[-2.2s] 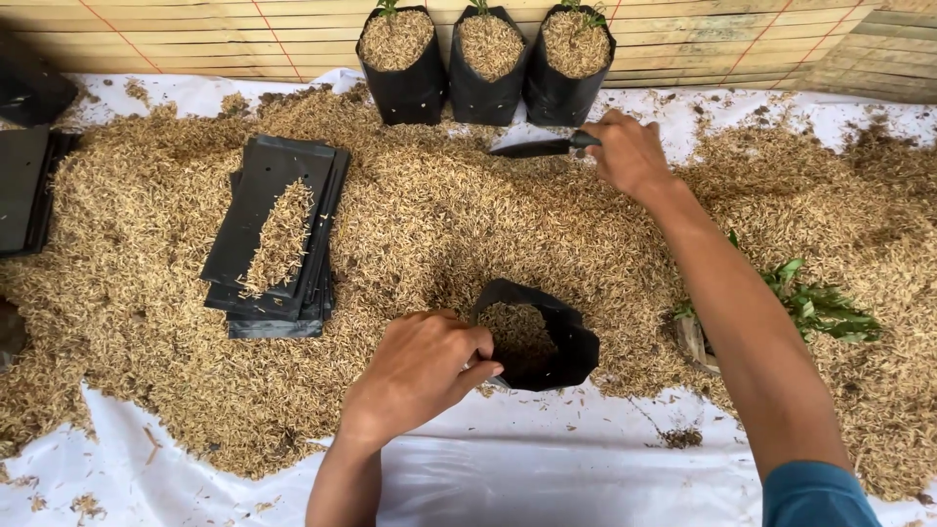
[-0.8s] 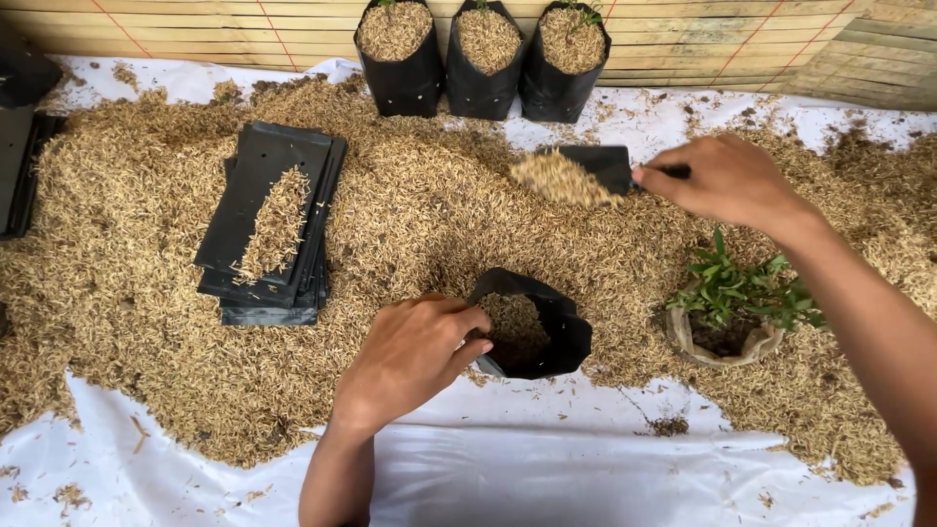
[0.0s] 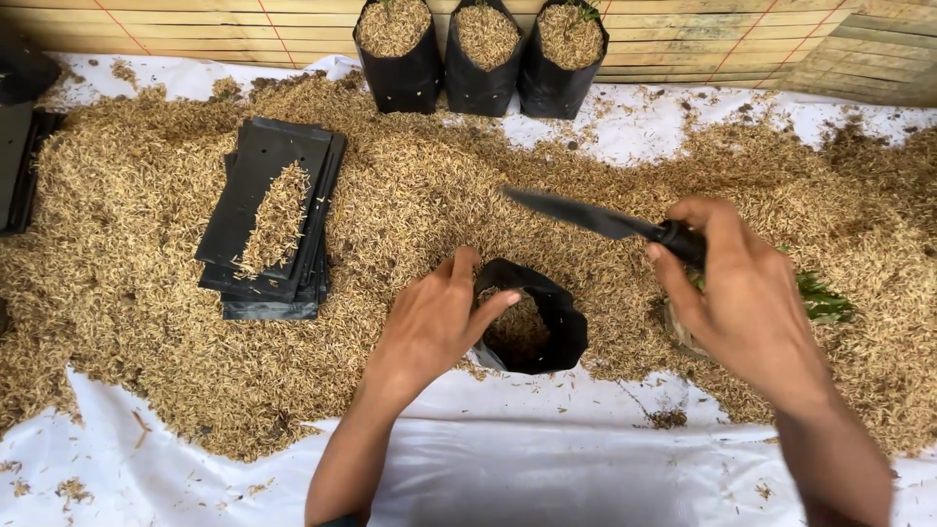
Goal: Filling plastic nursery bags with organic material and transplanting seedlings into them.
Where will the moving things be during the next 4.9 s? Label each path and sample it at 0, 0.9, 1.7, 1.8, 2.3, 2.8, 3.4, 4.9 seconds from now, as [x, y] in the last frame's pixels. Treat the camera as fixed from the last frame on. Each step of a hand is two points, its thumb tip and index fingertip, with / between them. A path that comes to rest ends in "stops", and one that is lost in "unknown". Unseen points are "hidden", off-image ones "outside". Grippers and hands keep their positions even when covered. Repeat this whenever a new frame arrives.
black garden trowel: [608, 222] [664, 303] [566, 328] [566, 327] [584, 306] [580, 311] [566, 335] [570, 349]
open black plastic nursery bag: [527, 318] [533, 313] [526, 328] [529, 336] [524, 322] [526, 319] [520, 318] [529, 318]
left hand: [514, 290]/[465, 262] [495, 350]/[500, 327] [521, 293]/[533, 289] [523, 292]/[544, 285] [486, 291]/[494, 276] [469, 311]/[497, 278] [498, 297]/[508, 271] [509, 313]/[517, 294]
right hand: [672, 239]/[683, 211] [652, 305]/[655, 281] [562, 332]/[553, 325] [562, 333]/[554, 324] [587, 312]/[582, 303] [577, 311]/[567, 301] [563, 333]/[549, 323] [568, 351]/[556, 341]

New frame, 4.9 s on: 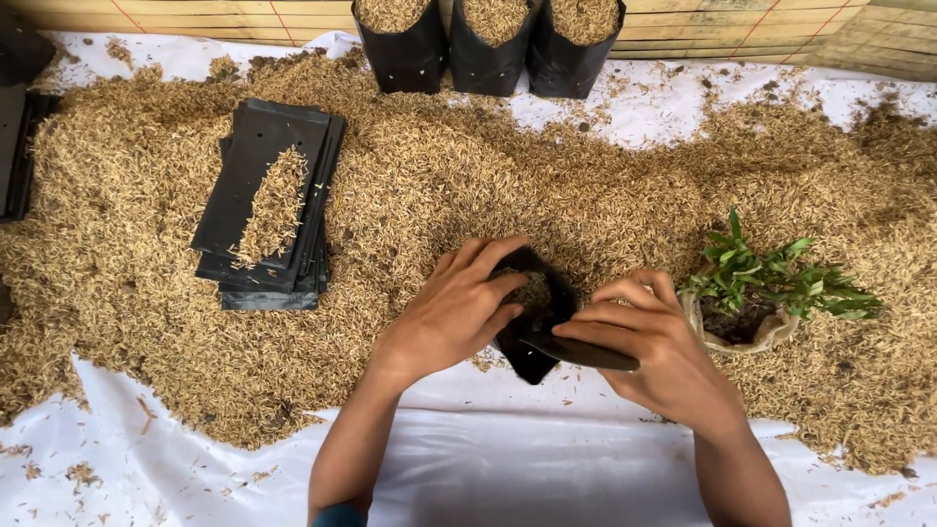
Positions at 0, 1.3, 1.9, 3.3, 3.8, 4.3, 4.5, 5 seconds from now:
black garden trowel: [574, 348] [566, 316] [565, 324] [598, 365] [597, 316] [566, 320] [557, 326] [570, 352]
left hand: [510, 310]/[519, 289] [490, 292]/[492, 268] [490, 290]/[497, 265] [528, 300]/[534, 282] [459, 306]/[482, 273] [477, 300]/[492, 265] [480, 299]/[493, 264] [508, 299]/[519, 269]
right hand: [572, 349]/[559, 339] [564, 318]/[551, 303] [553, 316]/[543, 306] [589, 373]/[580, 349] [602, 327]/[588, 297] [563, 319]/[553, 307] [548, 325]/[538, 309] [559, 346]/[544, 333]

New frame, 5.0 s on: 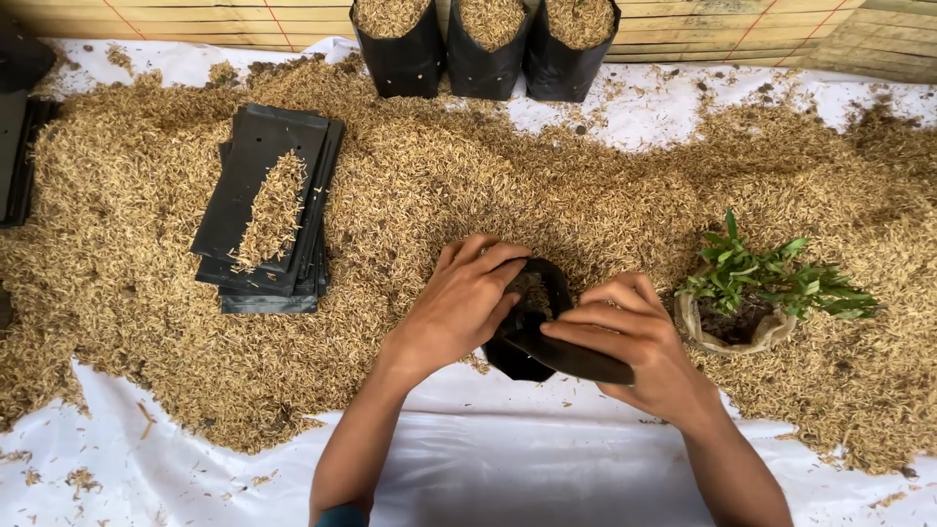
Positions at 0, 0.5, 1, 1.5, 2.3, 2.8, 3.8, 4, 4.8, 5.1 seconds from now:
black garden trowel: [568, 353] [591, 330] [588, 332] [653, 301] [592, 298] [595, 259] [656, 125] [592, 146] [631, 165] [608, 284]
left hand: [507, 300]/[517, 270] [500, 293]/[506, 265] [490, 291]/[495, 263] [480, 298]/[492, 266] [507, 296]/[516, 267] [542, 318]/[539, 293] [498, 291]/[497, 277] [496, 296]/[503, 286] [466, 324]/[473, 317] [472, 321]/[473, 317]
right hand: [557, 346]/[542, 334] [584, 331]/[574, 318] [576, 335]/[571, 322] [635, 291]/[631, 285] [579, 294]/[571, 285] [593, 264]/[587, 257] [714, 149]/[707, 117] [633, 171]/[620, 161] [678, 166]/[683, 152] [659, 271]/[667, 262]

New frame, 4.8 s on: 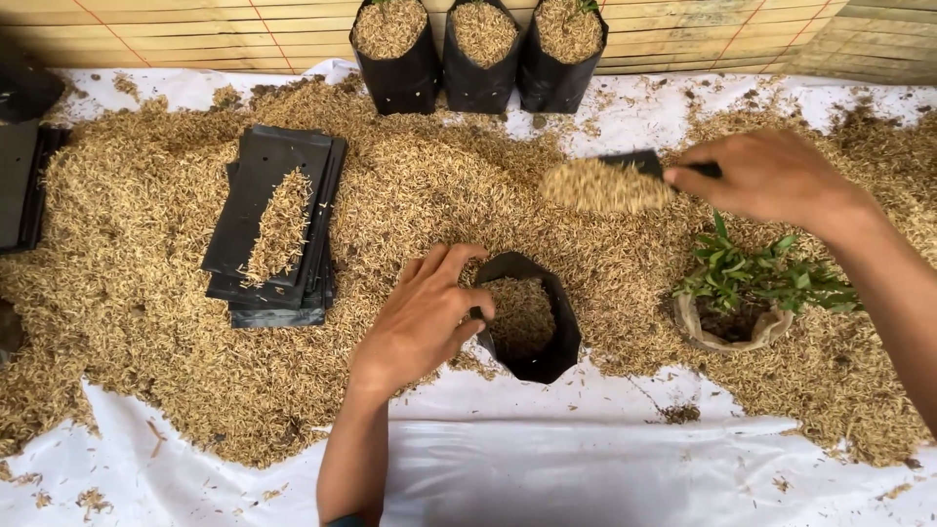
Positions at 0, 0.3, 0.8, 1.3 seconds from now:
black garden trowel: [630, 173] [611, 288] [632, 229] [633, 157]
left hand: [474, 329]/[481, 322] [480, 326]/[482, 322] [492, 356]/[489, 338] [490, 351]/[496, 333]
right hand: [675, 173]/[679, 160] [660, 274]/[668, 265] [689, 200]/[725, 187] [665, 158]/[684, 145]

